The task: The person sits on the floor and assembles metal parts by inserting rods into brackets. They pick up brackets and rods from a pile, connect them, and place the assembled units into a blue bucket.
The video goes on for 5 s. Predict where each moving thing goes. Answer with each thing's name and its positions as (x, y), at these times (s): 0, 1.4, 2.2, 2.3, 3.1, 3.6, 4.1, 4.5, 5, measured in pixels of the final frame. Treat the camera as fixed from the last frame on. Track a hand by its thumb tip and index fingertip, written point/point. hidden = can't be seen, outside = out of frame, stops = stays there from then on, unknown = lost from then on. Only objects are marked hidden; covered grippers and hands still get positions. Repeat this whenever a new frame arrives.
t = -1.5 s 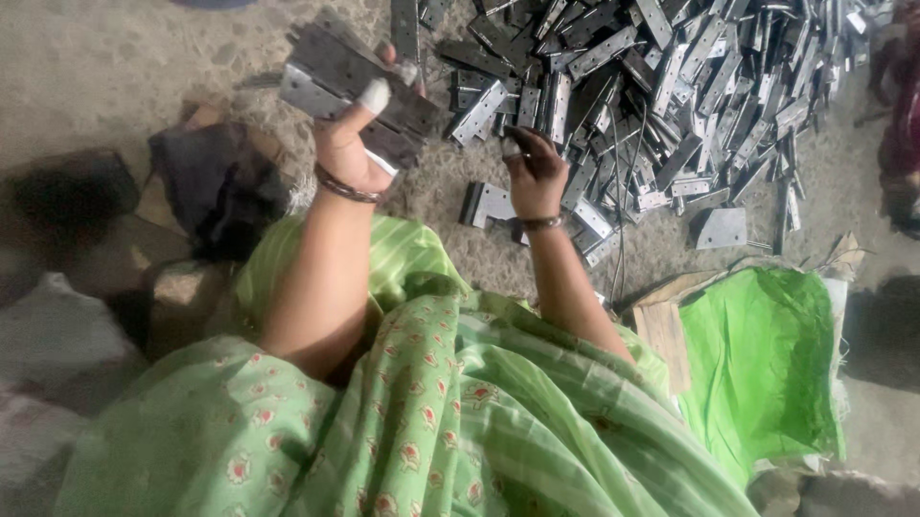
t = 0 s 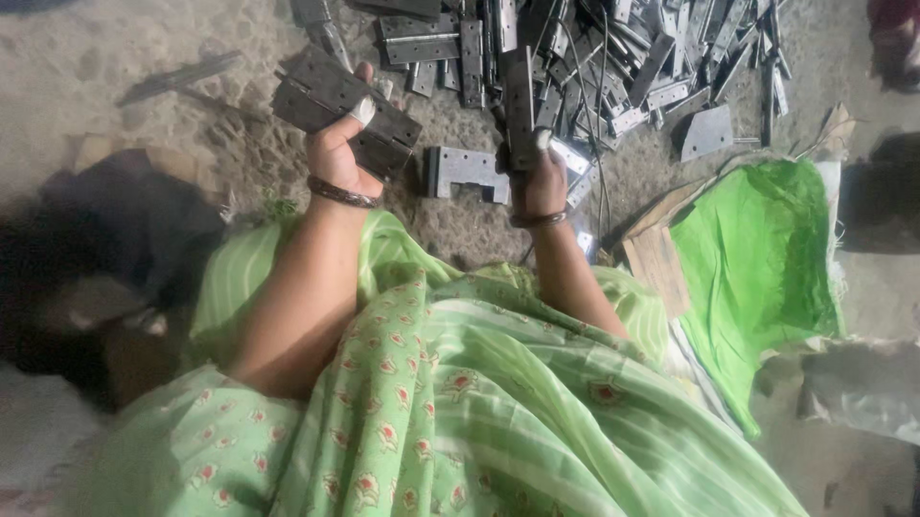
stack of metal hinges: (345, 112) (351, 120) (201, 111) (208, 109) (217, 97) (283, 97) (317, 128) (314, 130) (318, 123)
dark metal hinge: (519, 103) (455, 79) hidden hidden hidden hidden hidden hidden hidden
dark metal hinge: hidden hidden (347, 102) (346, 98) (367, 90) (520, 116) (515, 131) (481, 168) (479, 138)
left hand: (361, 116)/(346, 63) (319, 113)/(340, 76) (205, 101)/(169, 60) (215, 103)/(183, 58) (230, 86)/(208, 46) (298, 93)/(284, 50) (323, 117)/(323, 84) (315, 121)/(323, 88) (295, 119)/(323, 83)
right hand: (535, 141)/(513, 135) (476, 133)/(477, 113) (369, 138)/(370, 118) (364, 144)/(370, 119) (380, 125)/(382, 114) (532, 158)/(510, 155) (506, 180)/(501, 166) (489, 196)/(489, 184) (494, 175)/(494, 159)

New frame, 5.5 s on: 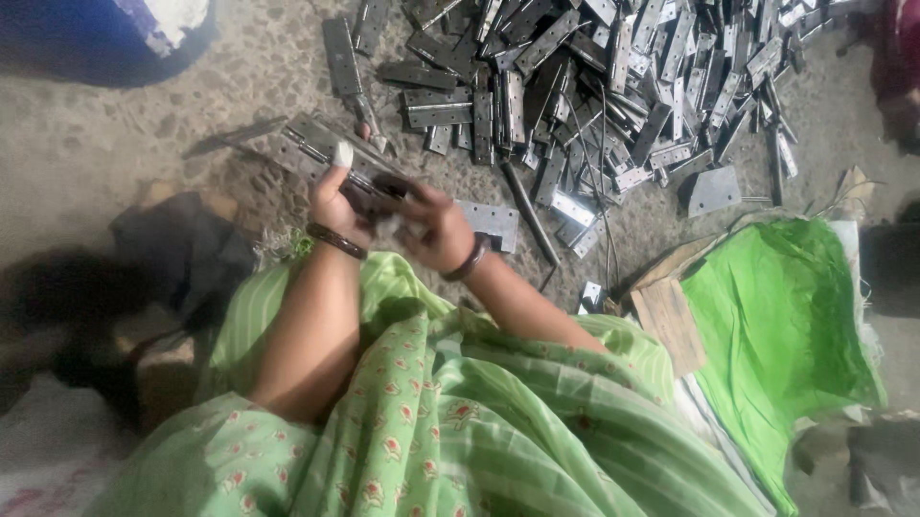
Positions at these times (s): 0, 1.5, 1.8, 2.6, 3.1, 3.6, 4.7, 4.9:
stack of metal hinges: (342, 165) (373, 149) (387, 171) (410, 176) (457, 173) (471, 204) stops
dark metal hinge: hidden (447, 112) (421, 166) hidden hidden hidden hidden hidden
thick steel rod: (529, 213) (529, 213) (529, 213) (529, 213) (503, 183) (532, 172) (587, 157) (515, 171)
left hand: (341, 156)/(363, 126) (359, 149)/(374, 131) (387, 165)/(415, 153) (431, 191)/(414, 165) (482, 204)/(463, 178) (479, 219)/(473, 186) stops
right hand: (402, 223)/(388, 197) (463, 125)/(460, 124) (428, 161)/(418, 143) (550, 225)/(552, 216) (516, 235)/(529, 221) (541, 218)/(532, 226) (550, 236)/(533, 231) (530, 222)/(519, 228)

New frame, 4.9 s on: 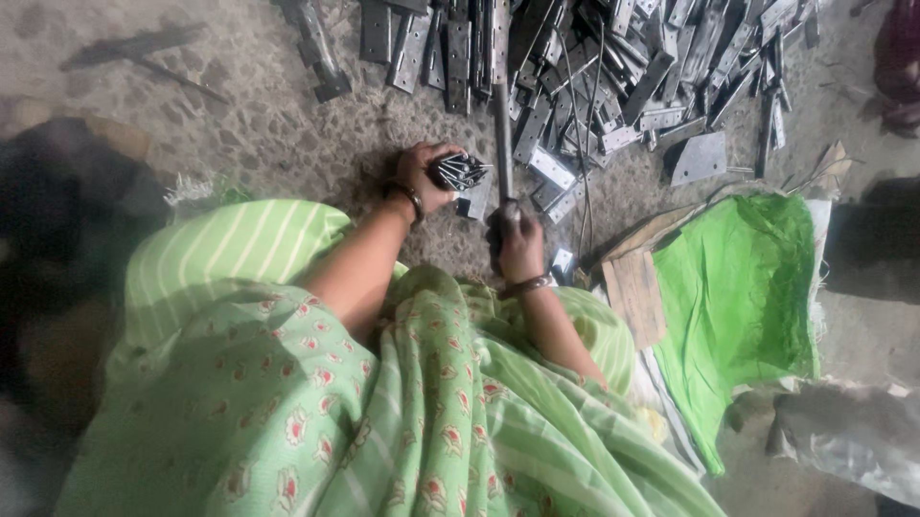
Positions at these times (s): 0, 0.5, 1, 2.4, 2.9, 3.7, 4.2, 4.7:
thick steel rod: (503, 146) (482, 164) (514, 150) (476, 191) (492, 183) (503, 187) stops
long thin wire rake: (589, 136) (589, 136) (589, 136) (589, 136) (589, 136) (583, 150) (621, 124) (616, 60)
right hand: (513, 205)/(500, 209) (488, 233)/(482, 227) (526, 205)/(529, 204) (510, 206)/(522, 186) (520, 211)/(530, 197) (571, 247)/(587, 227) (618, 223)/(626, 222) (628, 180)/(643, 132)

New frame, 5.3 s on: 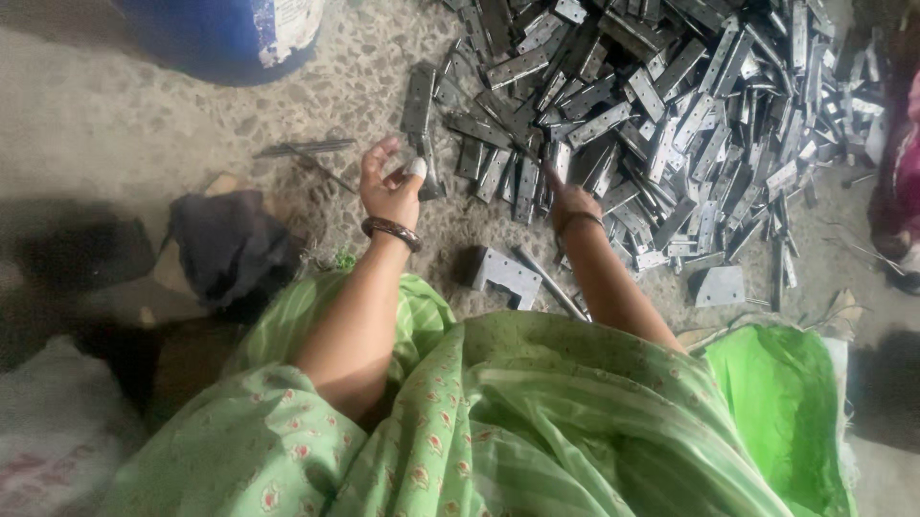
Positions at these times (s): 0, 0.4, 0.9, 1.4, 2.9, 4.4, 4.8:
long thin wire rake: (515, 108) (590, 231) (679, 151) (658, 3) (658, 105) (682, 122) (635, 120)
left hand: (421, 164)/(392, 143) (419, 169)/(396, 149) (425, 167)/(404, 145) (435, 161)/(417, 139) (442, 152)/(424, 128) (455, 171)/(446, 155) (458, 167)/(449, 151)
right hand: (554, 199)/(545, 162) (622, 301)/(602, 264) (658, 247)/(674, 217) (648, 92)/(659, 78) (636, 192)/(653, 176) (661, 189)/(672, 182) (634, 208)/(642, 190)

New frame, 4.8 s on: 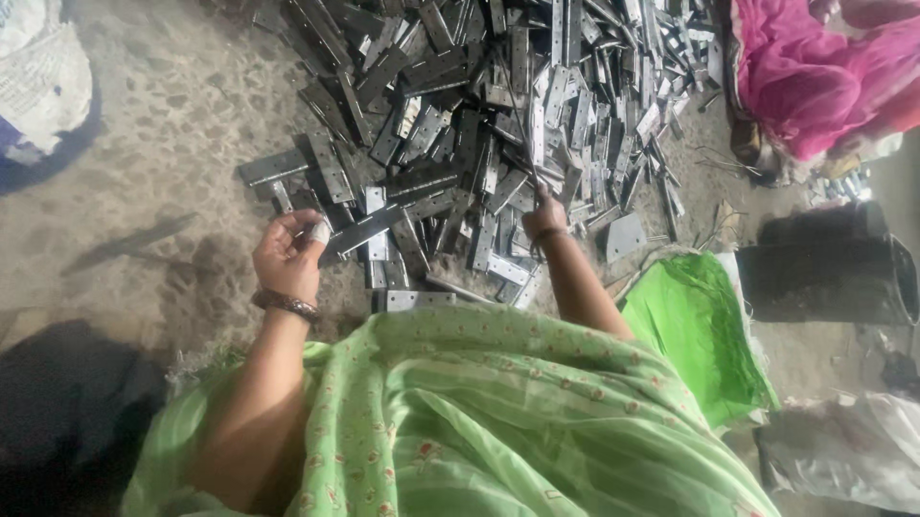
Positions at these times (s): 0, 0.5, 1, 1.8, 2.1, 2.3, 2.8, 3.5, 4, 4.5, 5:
long thin wire rake: (517, 122) (495, 259) (563, 214) (564, 237) stops
dark metal hinge: hidden hidden (400, 266) (411, 260) (411, 271) (460, 323) (439, 321) (440, 334) (243, 298) (206, 281) (244, 304)
dark metal hinge: (365, 230) (365, 230) (365, 230) (365, 230) (365, 230) (365, 230) (365, 230) (365, 230) (337, 265) (332, 259) (301, 250)
left hand: (326, 230)/(311, 216) (303, 249)/(283, 236) (290, 274)/(267, 259) (308, 295)/(289, 276) (320, 283)/(302, 264) (323, 283)/(305, 263) (322, 301)/(302, 280) (345, 309)/(330, 283) (264, 268)/(246, 259) (241, 259)/(204, 255) (277, 267)/(276, 246)
right hand: (536, 211)/(540, 191) (544, 368)/(534, 339) (577, 313)/(599, 287) (400, 285)/(420, 253) (421, 284)/(418, 276) (470, 315)/(454, 309) (439, 333)/(432, 322) (439, 338)/(438, 330) (364, 277)/(358, 257) (354, 254)/(345, 238) (360, 213)/(359, 203)

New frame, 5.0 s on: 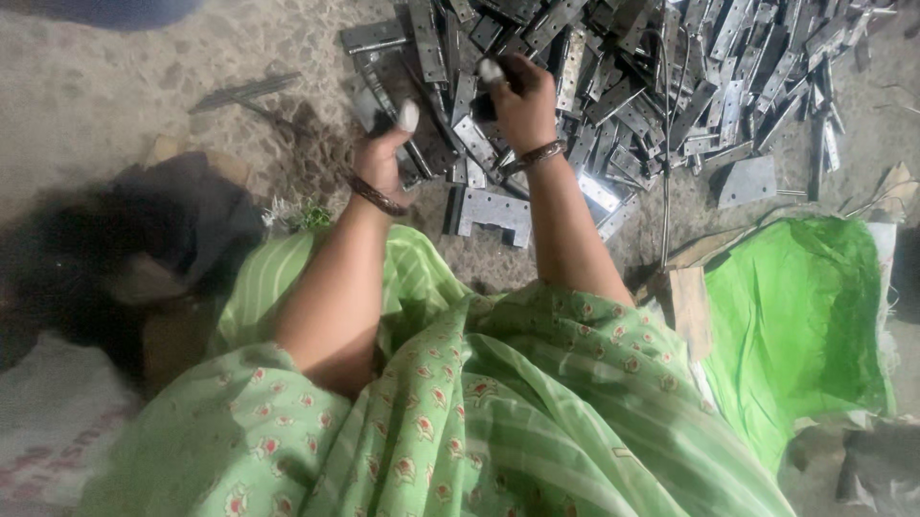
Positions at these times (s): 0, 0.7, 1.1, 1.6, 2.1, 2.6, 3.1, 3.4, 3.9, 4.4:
dark metal hinge: (394, 132) (371, 118) (365, 121) (370, 128) (388, 154) (416, 173) (407, 145) (408, 142) (417, 140) (409, 136)
dark metal hinge: hidden (471, 160) (474, 161) (510, 134) (526, 209) (481, 153) (411, 126) (417, 131) (427, 133) (418, 125)
left hand: (403, 122)/(401, 103) (404, 115)/(379, 107) (394, 112)/(366, 105) (393, 118)/(362, 109) (401, 126)/(375, 114) (409, 146)/(419, 135) (432, 139)/(418, 118) (423, 126)/(417, 126) (411, 125)/(414, 122) (418, 126)/(421, 110)
right hand: (484, 85)/(483, 74) (474, 175)/(489, 145) (481, 177)/(477, 153) (516, 150)/(515, 132) (534, 224)/(527, 214) (507, 196)/(506, 174) (518, 155)/(536, 108) (507, 143)/(524, 94) (521, 144)/(526, 139) (530, 128)/(542, 121)

